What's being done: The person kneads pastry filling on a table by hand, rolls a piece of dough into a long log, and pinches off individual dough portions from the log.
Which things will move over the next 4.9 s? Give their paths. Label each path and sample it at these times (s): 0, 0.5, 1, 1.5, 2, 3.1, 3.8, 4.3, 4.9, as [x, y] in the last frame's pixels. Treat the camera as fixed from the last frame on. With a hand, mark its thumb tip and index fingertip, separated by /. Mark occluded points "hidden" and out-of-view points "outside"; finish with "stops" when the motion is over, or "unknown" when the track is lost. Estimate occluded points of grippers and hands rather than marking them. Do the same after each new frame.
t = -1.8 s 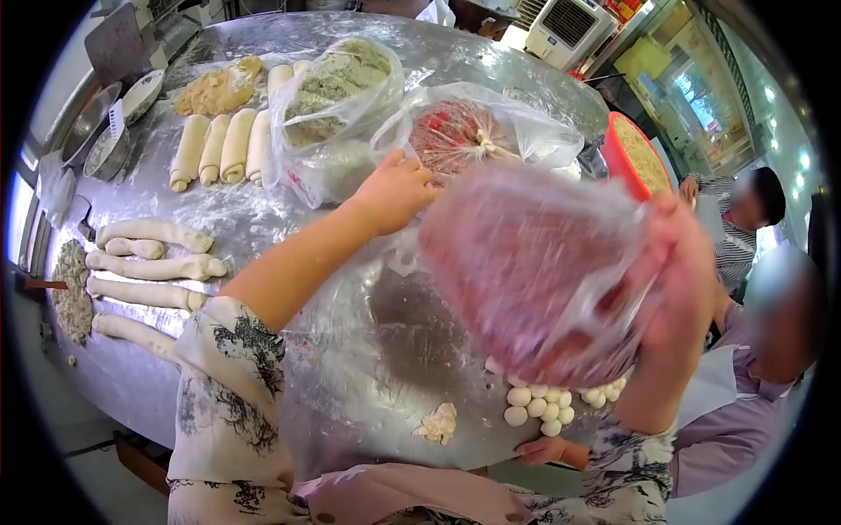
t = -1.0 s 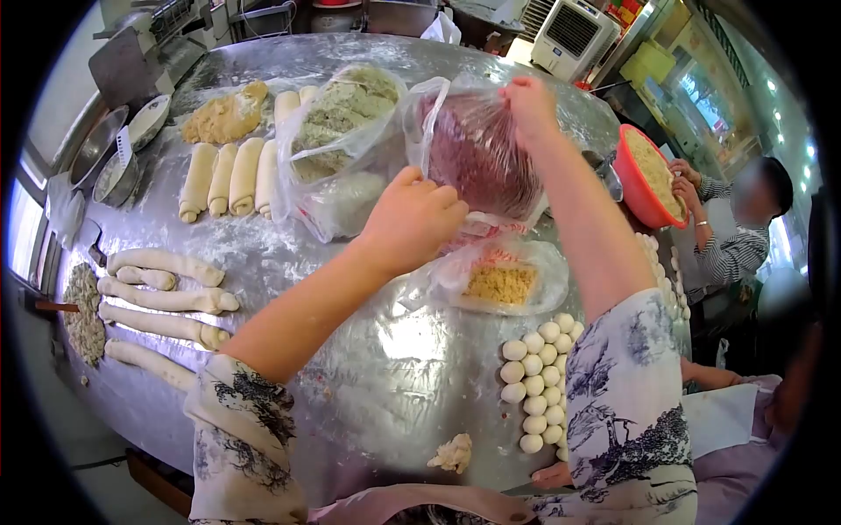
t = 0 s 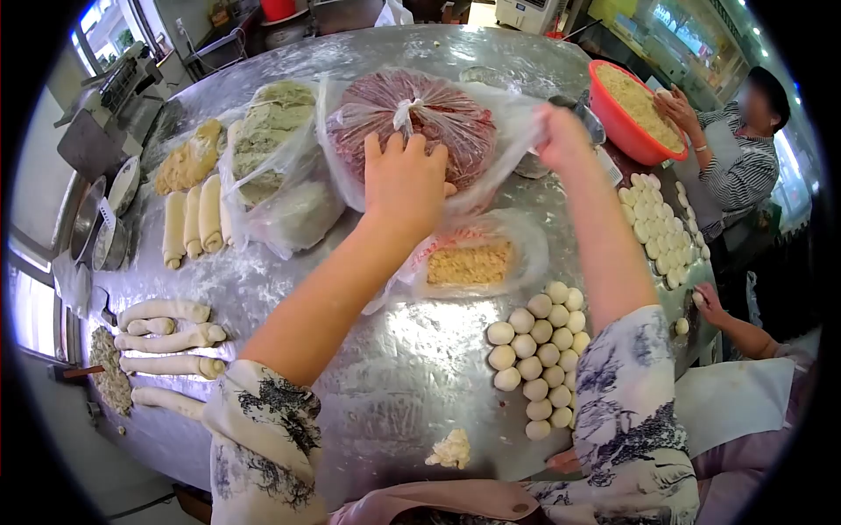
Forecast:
knotted clear bag of red paste: [410, 127] [412, 129] [409, 120] [402, 120] [394, 119] hidden hidden hidden hidden
handful of crumbly yellow filling: hidden hidden hidden hidden hidden [440, 253] [490, 261] [416, 386] [316, 349]
left hand: [444, 187]/[437, 155] [358, 92]/[327, 70] [327, 40]/[332, 45] unknown
right hand: [536, 102]/[527, 103] [502, 70]/[522, 60] [516, 62]/[524, 61] unknown

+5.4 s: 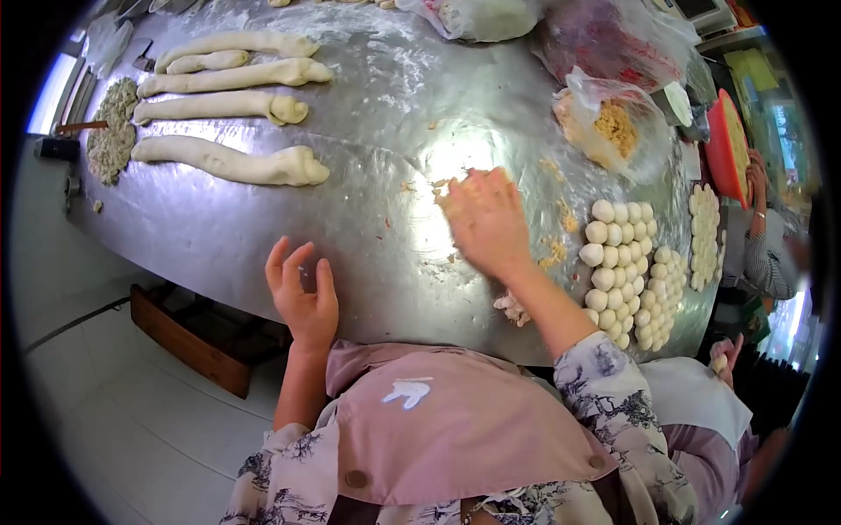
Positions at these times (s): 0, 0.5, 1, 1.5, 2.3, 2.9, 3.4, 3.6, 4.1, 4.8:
handful of crumbly yellow filling: [476, 197] [462, 217] [441, 165] [531, 212] [477, 251] [485, 259] [384, 176] [420, 129] [440, 218] [490, 205]
small rough lump of pale dough: [511, 307] [511, 307] [514, 302] [453, 294] [334, 275] [322, 255] stops
left hand: [317, 264]/[306, 248] [315, 272]/[299, 256] [482, 336]/[502, 313] [528, 321]/[534, 308] [350, 264]/[349, 263] [326, 248]/[322, 238] stops
right hand: [452, 211]/[454, 181] [441, 227]/[438, 196] [437, 182]/[429, 155] [541, 208]/[544, 187] [443, 281]/[440, 256] [460, 274]/[454, 248] [359, 199]/[348, 176] [393, 144]/[391, 116] [422, 241]/[421, 208] [463, 207]/[465, 182]

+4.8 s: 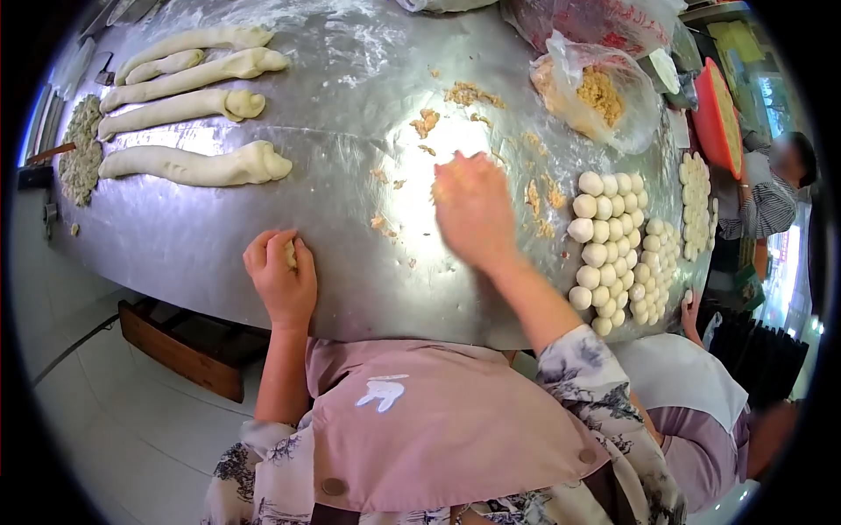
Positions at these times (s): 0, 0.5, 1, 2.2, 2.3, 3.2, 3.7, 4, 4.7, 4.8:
handful of crumbly yellow filling: [468, 184] [453, 205] [420, 203] [428, 170] [428, 170] [516, 256] [475, 172] [521, 219] [507, 187] [526, 162]
small rough lump of pale dough: [289, 255] [289, 253] [287, 253] [245, 250] stops
left hand: [296, 243]/[292, 234] [298, 244]/[294, 234] [294, 243]/[291, 237] [426, 214]/[362, 146] [421, 204]/[362, 137] [394, 246]/[383, 201] [374, 261]/[362, 224] [336, 254]/[318, 222] stops
right hand: [438, 189]/[439, 162] [433, 210]/[436, 174] [410, 225]/[426, 171] [503, 167]/[557, 153] [491, 145]/[537, 127] [490, 273]/[501, 253] [459, 180]/[486, 152] [498, 219]/[525, 195] [493, 187]/[507, 165] [522, 150]/[536, 136]

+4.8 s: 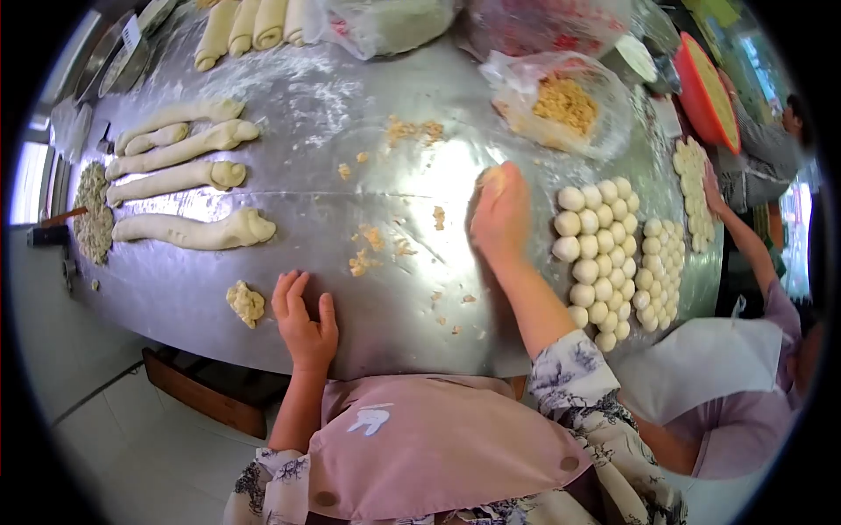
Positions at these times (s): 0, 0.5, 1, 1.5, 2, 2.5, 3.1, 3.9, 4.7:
handful of crumbly yellow filling: [497, 190] [348, 144] [362, 170] [312, 262] [402, 208] [431, 215] [423, 209] [396, 329] [444, 199]
left hand: [321, 297]/[304, 278] [322, 298]/[302, 279] [293, 310]/[272, 291] [286, 311]/[273, 292] [286, 308]/[282, 291] [294, 305]/[289, 291] [297, 306]/[294, 293] [336, 352]/[311, 320] [376, 327]/[341, 285]
right hand: [486, 181]/[500, 164] [326, 164]/[323, 142] [337, 189]/[333, 157] [302, 285]/[285, 255] [375, 235]/[377, 197] [403, 232]/[401, 203] [398, 231]/[391, 201] [390, 358]/[369, 334] [409, 225]/[430, 174]

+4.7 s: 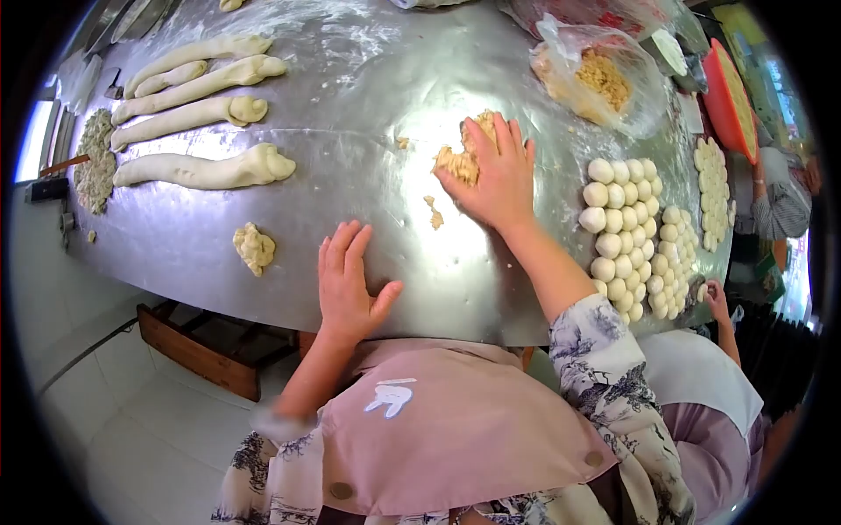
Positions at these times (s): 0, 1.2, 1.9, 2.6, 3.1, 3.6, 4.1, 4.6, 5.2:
handful of crumbly yellow filling: [478, 152] [378, 104] [407, 68] [468, 191] [456, 153] [496, 178] [488, 168] [483, 162] [492, 173]
left hand: [398, 279]/[364, 230] [388, 275]/[354, 233] [378, 264]/[344, 223] [429, 152]/[401, 111] [444, 174]/[437, 135] [352, 191]/[351, 162] [378, 232]/[357, 194] [376, 244]/[353, 206] [348, 240]/[332, 208]
right hand: [441, 174]/[468, 124] [354, 116]/[362, 88] [387, 86]/[386, 58] [426, 284]/[450, 223] [447, 167]/[458, 138] [522, 170]/[544, 158] [506, 159]/[513, 150] [465, 162]/[497, 125] [454, 178]/[459, 139]

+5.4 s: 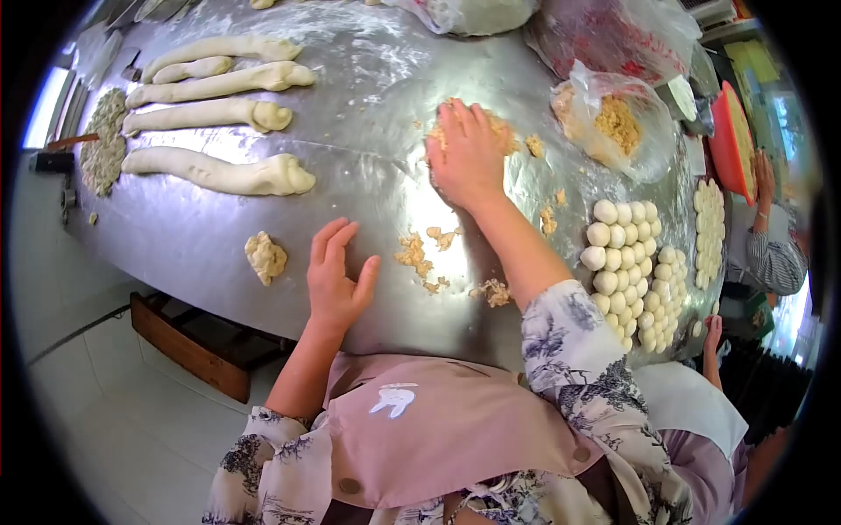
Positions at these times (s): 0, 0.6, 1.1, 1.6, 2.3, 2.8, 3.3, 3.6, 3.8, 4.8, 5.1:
handful of crumbly yellow filling: [470, 138] [469, 109] [387, 148] [493, 218] [499, 205] [429, 152] [396, 228] [405, 226] [416, 215] [451, 227] [436, 236]
left hand: [369, 258]/[353, 226] [370, 262]/[347, 227] [372, 261]/[348, 227] [432, 305]/[403, 236] [491, 267]/[492, 198] [430, 187]/[372, 119] [411, 264]/[359, 183] [408, 267]/[337, 189] [420, 247]/[352, 155] [450, 244]/[413, 190] [400, 219]/[363, 189]
right hand: [433, 148]/[445, 114] [440, 98]/[455, 72] [356, 166]/[355, 132] [455, 227]/[473, 184] [519, 209]/[561, 181] [445, 119]/[469, 84] [431, 213]/[414, 175] [473, 104]/[483, 79] [395, 113]/[398, 80] [415, 268]/[431, 210] [417, 248]/[422, 213]

